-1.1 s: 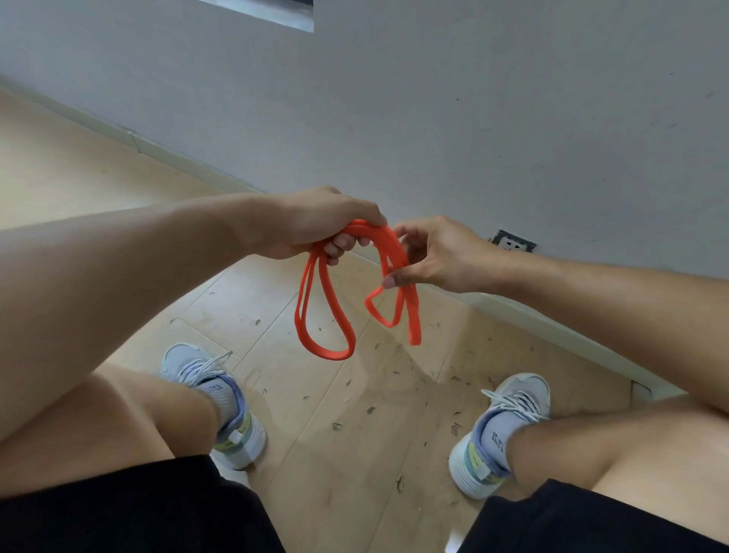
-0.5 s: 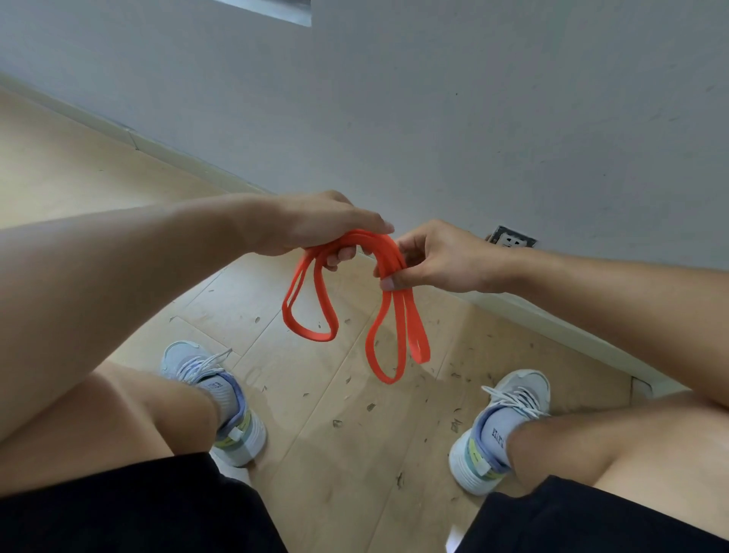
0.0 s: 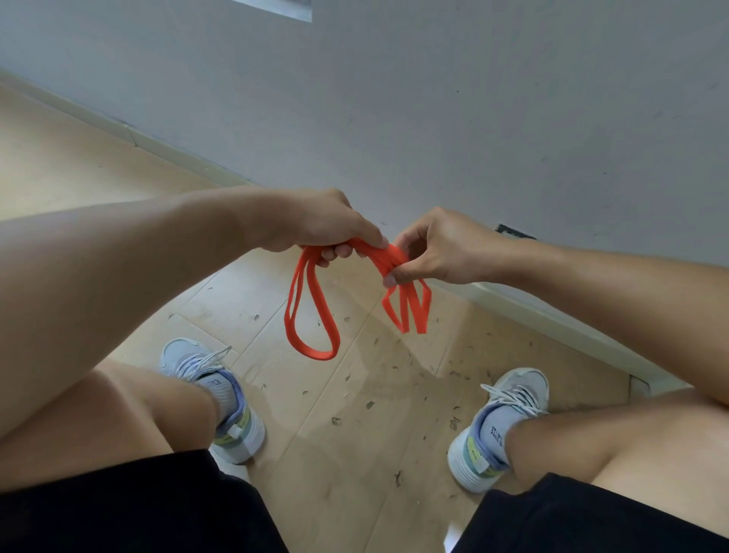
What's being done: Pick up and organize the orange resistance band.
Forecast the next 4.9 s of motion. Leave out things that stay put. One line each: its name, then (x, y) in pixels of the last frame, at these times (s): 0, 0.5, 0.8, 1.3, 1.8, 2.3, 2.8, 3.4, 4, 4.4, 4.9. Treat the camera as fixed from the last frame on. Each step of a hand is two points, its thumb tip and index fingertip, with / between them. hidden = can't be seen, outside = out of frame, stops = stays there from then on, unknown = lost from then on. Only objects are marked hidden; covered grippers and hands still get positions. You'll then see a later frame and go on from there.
orange resistance band: (362, 246) (371, 221) (373, 217) (369, 244) (365, 196) (347, 173) (353, 187) (355, 196) (369, 245) (393, 212) (437, 211)
left hand: (389, 240)/(365, 257) (378, 211)/(374, 226) (385, 204)/(381, 221) (403, 229)/(375, 261) (378, 188)/(376, 203) (348, 163)/(351, 183) (356, 176)/(358, 195) (356, 186)/(354, 207) (387, 238)/(372, 259) (380, 247)/(377, 245) (435, 224)/(431, 215)
right hand: (379, 279)/(384, 274) (382, 259)/(384, 249) (393, 250)/(387, 237) (391, 266)/(394, 245) (420, 291)/(420, 262) (409, 268)/(408, 272) (446, 227)/(445, 223) (451, 225)/(449, 230) (374, 264)/(372, 248) (418, 218)/(414, 215) (455, 271)/(457, 245)

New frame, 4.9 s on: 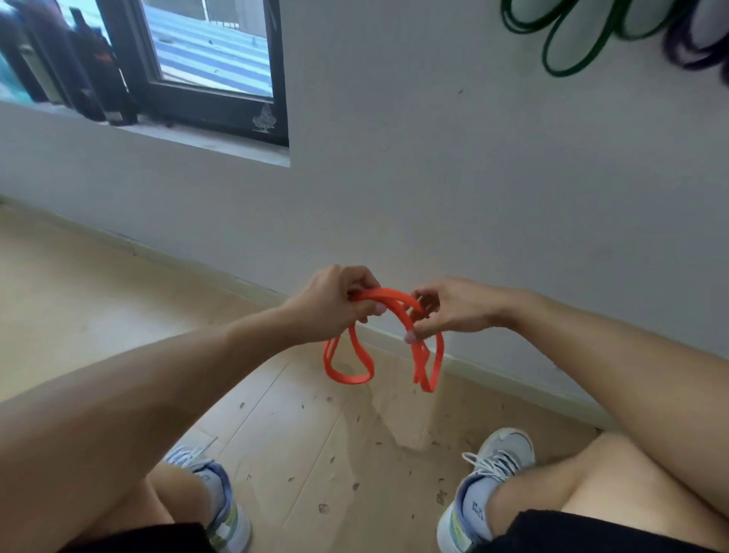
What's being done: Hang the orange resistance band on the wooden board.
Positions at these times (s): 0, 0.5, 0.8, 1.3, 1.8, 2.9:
orange resistance band: (385, 296) (394, 291) (419, 196) outside outside outside
left hand: (383, 306)/(380, 300) (391, 297)/(385, 290) (418, 199)/(410, 189) outside outside outside
right hand: (403, 340)/(404, 320) (400, 306)/(401, 300) (426, 206)/(442, 200) outside outside outside

